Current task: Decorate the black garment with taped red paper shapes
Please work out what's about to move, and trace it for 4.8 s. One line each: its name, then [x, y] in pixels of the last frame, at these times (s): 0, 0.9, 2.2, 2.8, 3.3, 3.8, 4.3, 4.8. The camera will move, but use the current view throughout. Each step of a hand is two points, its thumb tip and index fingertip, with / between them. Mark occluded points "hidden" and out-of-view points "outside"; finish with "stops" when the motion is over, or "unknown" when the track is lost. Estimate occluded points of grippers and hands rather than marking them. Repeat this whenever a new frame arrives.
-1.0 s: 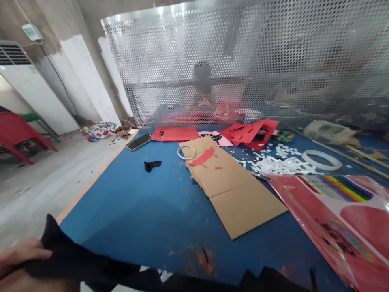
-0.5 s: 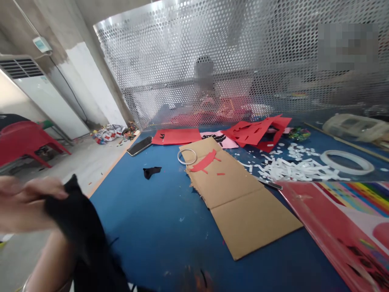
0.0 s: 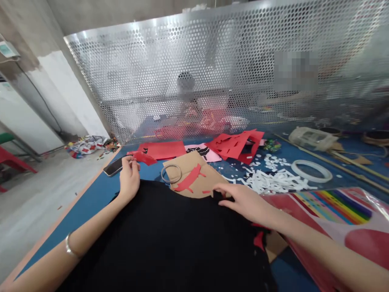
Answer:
black garment: [170, 243] [177, 239] [179, 246] [176, 247] [193, 258] [184, 250] [162, 240] [194, 245]
curved red paper strip: hidden [197, 191] [203, 198] [208, 204] [214, 217] [199, 202] [213, 186] [202, 209]
right hand: [221, 200]/[211, 192] [223, 265]/[207, 249] [214, 195]/[210, 190] [218, 198]/[215, 194] [224, 209]/[219, 203] [209, 197]/[206, 189] [222, 182]/[220, 170] [213, 203]/[209, 188]

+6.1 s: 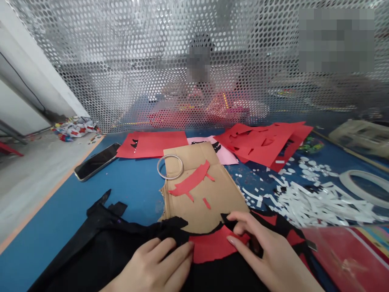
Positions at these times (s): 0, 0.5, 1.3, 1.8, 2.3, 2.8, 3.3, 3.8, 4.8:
curved red paper strip: [213, 246] [213, 246] [214, 247] [215, 246] [214, 243] [215, 242] [208, 249] [215, 263] [218, 266]
left hand: [183, 264]/[192, 256] [186, 268]/[192, 257] [183, 268]/[195, 252] [188, 270]/[195, 254] outside/[205, 253] [193, 284]/[209, 255] outside/[215, 278] [193, 290]/[220, 291] [195, 289]/[198, 249]
right hand: [233, 232]/[227, 218] [234, 235]/[226, 223] [239, 239]/[234, 221] [242, 234]/[233, 216] [243, 238]/[231, 218] [240, 235]/[230, 220] [246, 246]/[236, 251] [250, 256]/[241, 263] [243, 239]/[250, 246]

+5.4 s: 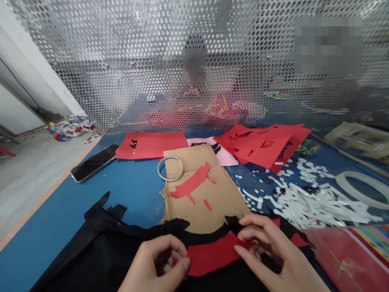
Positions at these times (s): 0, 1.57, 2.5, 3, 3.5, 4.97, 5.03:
curved red paper strip: [213, 255] [210, 246] [209, 246] [209, 245] [208, 243] stops
left hand: [190, 258]/[187, 265] [187, 246]/[199, 248] [188, 246]/[198, 249] [184, 245]/[195, 247] [211, 274]/[218, 256] [220, 284]/[226, 262] [221, 278]/[226, 255]

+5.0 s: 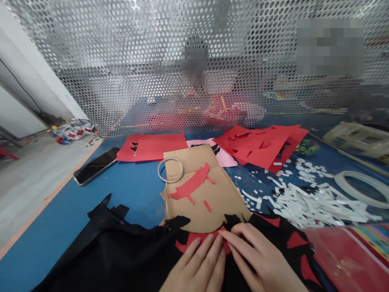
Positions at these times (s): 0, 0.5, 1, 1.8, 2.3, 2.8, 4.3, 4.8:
black garment: [155, 261] [155, 261] [155, 261] [155, 261] [155, 261] [155, 261] outside outside
curved red paper strip: [207, 240] [213, 237] [215, 241] outside outside stops
left hand: [221, 278]/[225, 254] [219, 272]/[224, 249] [223, 275]/[223, 247] outside/[207, 247] [179, 284]/[188, 247] outside/[200, 267] [166, 262]/[179, 239] [172, 269]/[181, 261]
right hand: [242, 243]/[220, 235] [252, 242]/[230, 225] [248, 280]/[230, 247] [230, 289]/[217, 239] [230, 272]/[221, 230] outside/[215, 250] [260, 260]/[236, 243] [266, 277]/[242, 253]

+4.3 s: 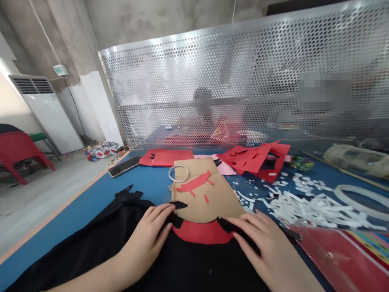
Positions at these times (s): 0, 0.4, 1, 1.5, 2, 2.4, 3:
black garment: [182, 264] [174, 268] [178, 257] [185, 252] [193, 253] [186, 257] [162, 239]
curved red paper strip: [203, 233] [203, 233] [187, 218] [189, 217] [197, 215] [191, 215] [181, 215]
left hand: [170, 223]/[180, 209] [173, 227]/[180, 226] [168, 212]/[162, 229] [166, 211]/[159, 219] [185, 218]/[193, 197] [234, 226]/[233, 213] [241, 261]/[234, 226]
right hand: [241, 229]/[226, 221] [242, 234]/[230, 227] [261, 211]/[251, 207] [254, 209]/[251, 217] [252, 236]/[247, 241] [252, 242]/[245, 238] [243, 243]/[252, 260]

